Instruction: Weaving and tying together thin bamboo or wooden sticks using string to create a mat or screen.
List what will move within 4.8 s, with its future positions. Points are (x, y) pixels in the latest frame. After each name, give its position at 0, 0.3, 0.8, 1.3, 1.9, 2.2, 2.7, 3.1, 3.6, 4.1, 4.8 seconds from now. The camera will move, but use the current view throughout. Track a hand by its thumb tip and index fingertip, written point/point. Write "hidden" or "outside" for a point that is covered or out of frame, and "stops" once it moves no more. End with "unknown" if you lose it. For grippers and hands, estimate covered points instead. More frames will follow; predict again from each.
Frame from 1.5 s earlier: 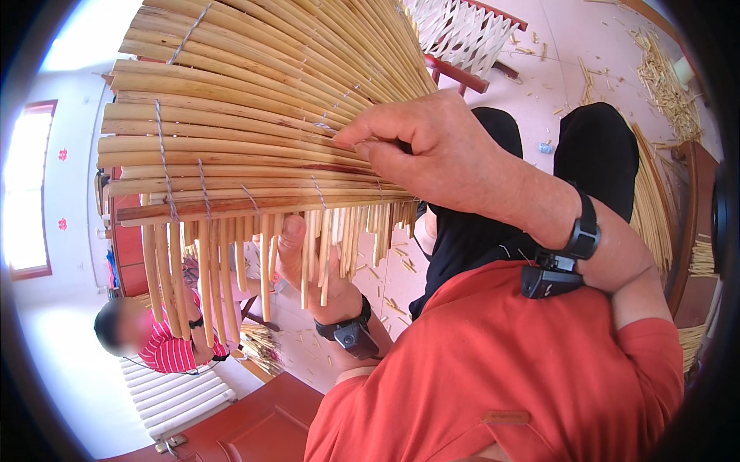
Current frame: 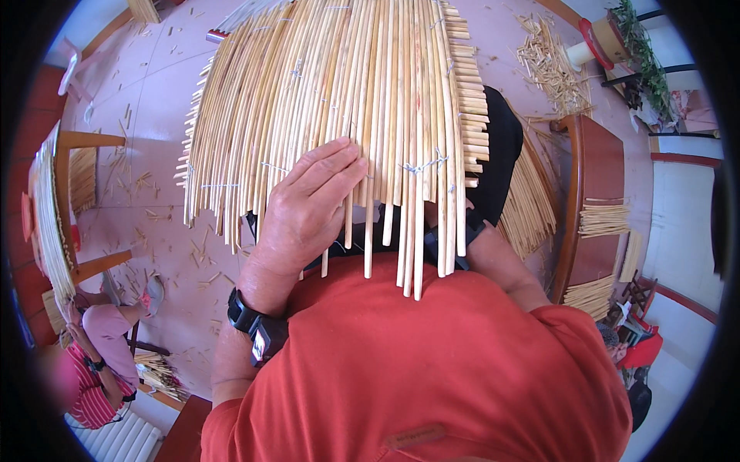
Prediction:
stitched bamboo stick mat: (341, 115) (346, 115) (348, 111) (348, 111) (347, 121) (345, 121) (349, 122) (350, 122) (349, 122) (354, 120) (316, 101)
needle with white string: hidden hidden hidden hidden hidden hidden hidden hidden hidden (343, 122) (327, 124)
left hand: (340, 184)/(361, 162) (337, 189)/(357, 168) (342, 194)/(358, 175) (344, 195)/(359, 176) (345, 203)/(363, 182) (341, 201)/(364, 182) (346, 203)/(361, 181) (335, 199)/(358, 182) (331, 195)/(356, 178) (333, 192)/(358, 175) (283, 178)/(310, 144)
right hand: (431, 170)/(419, 150) (432, 171)/(421, 151) (430, 174)/(420, 152) (414, 166)/(403, 143) (430, 173)/(419, 149) (419, 170)/(408, 145) (432, 170)/(420, 143) (439, 175)/(427, 147) (433, 178)/(420, 152) (436, 181)/(422, 154) (465, 124)/(450, 114)

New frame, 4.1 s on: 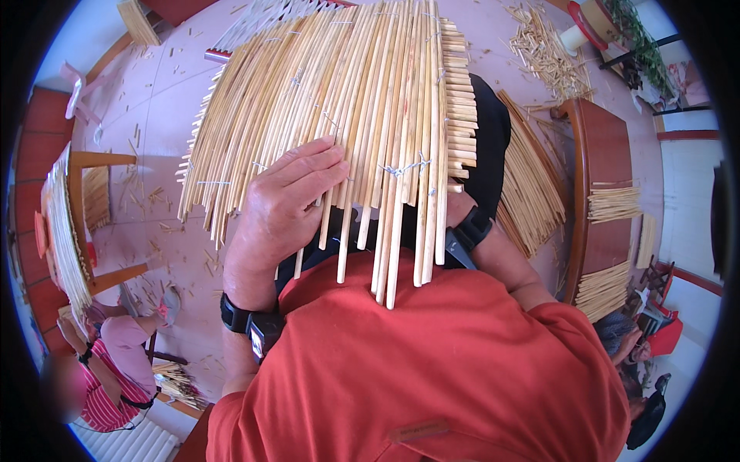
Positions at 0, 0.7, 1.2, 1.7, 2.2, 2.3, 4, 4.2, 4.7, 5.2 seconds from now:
stitched bamboo stick mat: (335, 115) (305, 105) (292, 100) (279, 109) (289, 110) (290, 111) (283, 112) stops
needle with white string: (332, 121) (318, 125) (309, 128) (258, 96) (302, 91) (302, 88) (325, 110) (320, 111) (324, 110) (316, 107)
left hand: (322, 184)/(342, 166) (280, 178)/(303, 144) (290, 179)/(306, 148) (291, 179)/(308, 146) (317, 162)/(308, 137) (316, 161)/(308, 135) (276, 205)/(320, 171) (295, 202)/(319, 165) (302, 200)/(315, 163) (298, 183)/(316, 158)
right hand: (426, 169)/(412, 146) (446, 110)/(431, 103) (315, 133)/(319, 126) (265, 75)/(272, 82) outside/(316, 8) outside/(318, 11) (336, 100)/(333, 105) (331, 97)/(335, 104) (338, 99)/(339, 103) (332, 93)/(339, 95)

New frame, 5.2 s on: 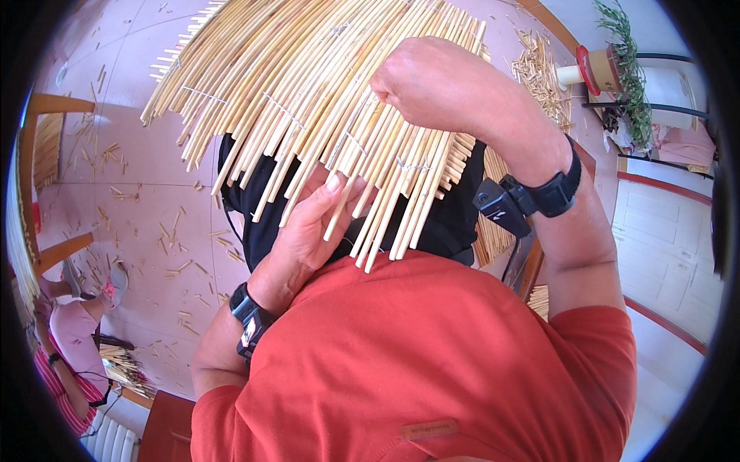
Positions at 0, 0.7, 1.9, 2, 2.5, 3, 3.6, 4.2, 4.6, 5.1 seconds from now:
stitched bamboo stick mat: (324, 90) (322, 73) (359, 103) (353, 100) (354, 103) (355, 100) (359, 99) (361, 98) stops
needle with white string: (373, 97) (354, 94) hidden hidden hidden hidden hidden hidden hidden hidden
left hand: (339, 182)/(347, 151) (351, 181)/(339, 130) (356, 229)/(362, 162) (343, 229)/(355, 159) (336, 198)/(361, 163) (326, 199)/(361, 164) (319, 202)/(363, 163) (318, 203)/(364, 165) (318, 201)/(365, 162) (325, 201)/(363, 161)
right hand: (399, 89)/(405, 93) (391, 101)/(383, 98) (405, 160)/(380, 142) (403, 159)/(379, 142) (401, 160)/(380, 143) (405, 162)/(385, 141) (401, 170)/(386, 143) (400, 176)/(396, 134) (400, 175)/(398, 132) (395, 173)/(391, 134)

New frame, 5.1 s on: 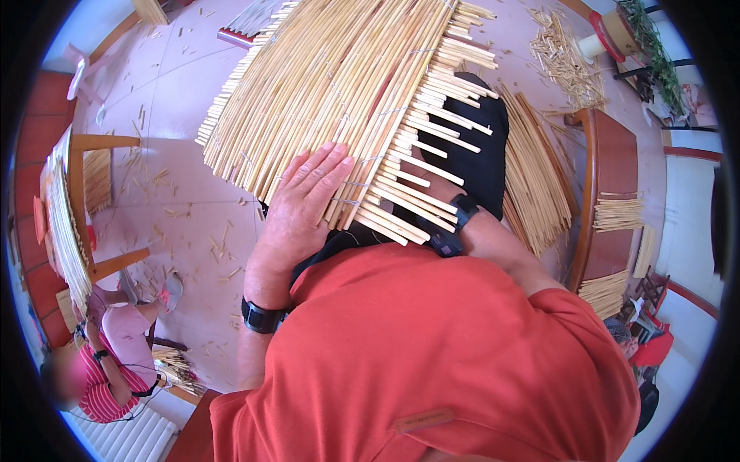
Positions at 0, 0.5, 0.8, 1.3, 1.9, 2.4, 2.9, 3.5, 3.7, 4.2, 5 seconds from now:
stitched bamboo stick mat: (341, 102) (343, 99) (341, 102) (341, 104) (342, 104) (345, 101) (345, 103) (347, 105) (348, 104) (349, 108) (362, 106)
right hand: (391, 168)/(393, 132) (392, 165)/(390, 134) (392, 168)/(388, 134) (393, 168)/(392, 137) (393, 171)/(387, 138) (397, 159)/(383, 139) (398, 152)/(382, 144) (401, 154)/(383, 139) (398, 159)/(386, 142) (401, 153)/(389, 136) (403, 165)/(392, 141)

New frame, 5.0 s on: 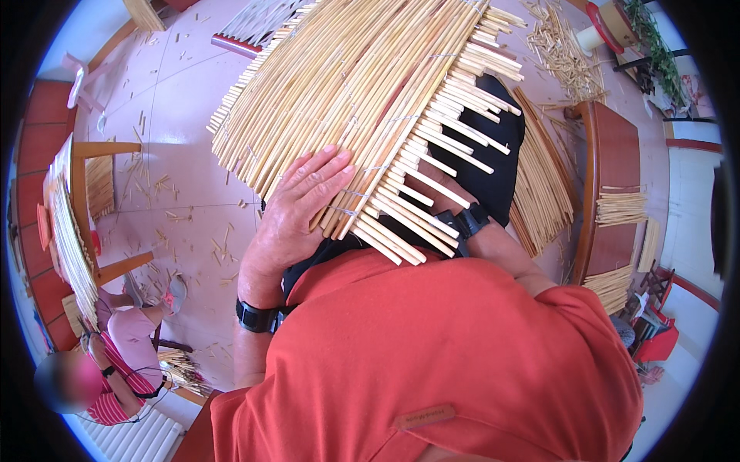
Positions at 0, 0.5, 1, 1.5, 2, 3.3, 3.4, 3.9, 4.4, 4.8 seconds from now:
right hand: (402, 166)/(390, 141) (396, 170)/(384, 139) (397, 174)/(402, 134) (383, 163)/(386, 133) (390, 176)/(394, 138) (394, 180)/(386, 143) (396, 164)/(393, 138) (394, 163)/(386, 141) unknown

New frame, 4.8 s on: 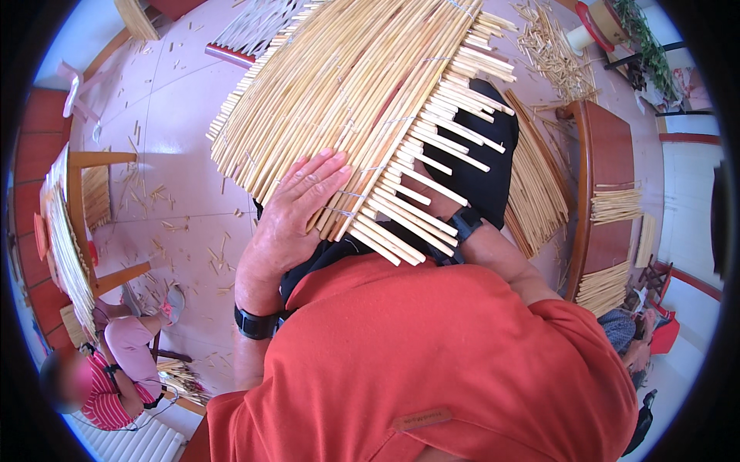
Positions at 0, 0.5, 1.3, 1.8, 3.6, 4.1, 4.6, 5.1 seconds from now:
stitched bamboo stick mat: (356, 111) (355, 110) (358, 109) (356, 117) (254, 144) stops
needle with white string: hidden hidden hidden hidden (288, 137) (285, 147) (300, 148) (303, 147)
left hand: (321, 209)/(351, 169) (320, 210)/(351, 169) (322, 211)/(352, 170) (320, 210)/(351, 171) (254, 221)/(240, 199) (242, 230)/(227, 208) (235, 223)/(223, 207) (241, 227)/(226, 212)
right hand: (385, 165)/(377, 148) (394, 163)/(386, 144) (386, 180)/(380, 147) (392, 179)/(382, 156) (296, 143)/(307, 146) (299, 145)/(291, 146) (309, 149)/(313, 147) (312, 147)/(315, 146)

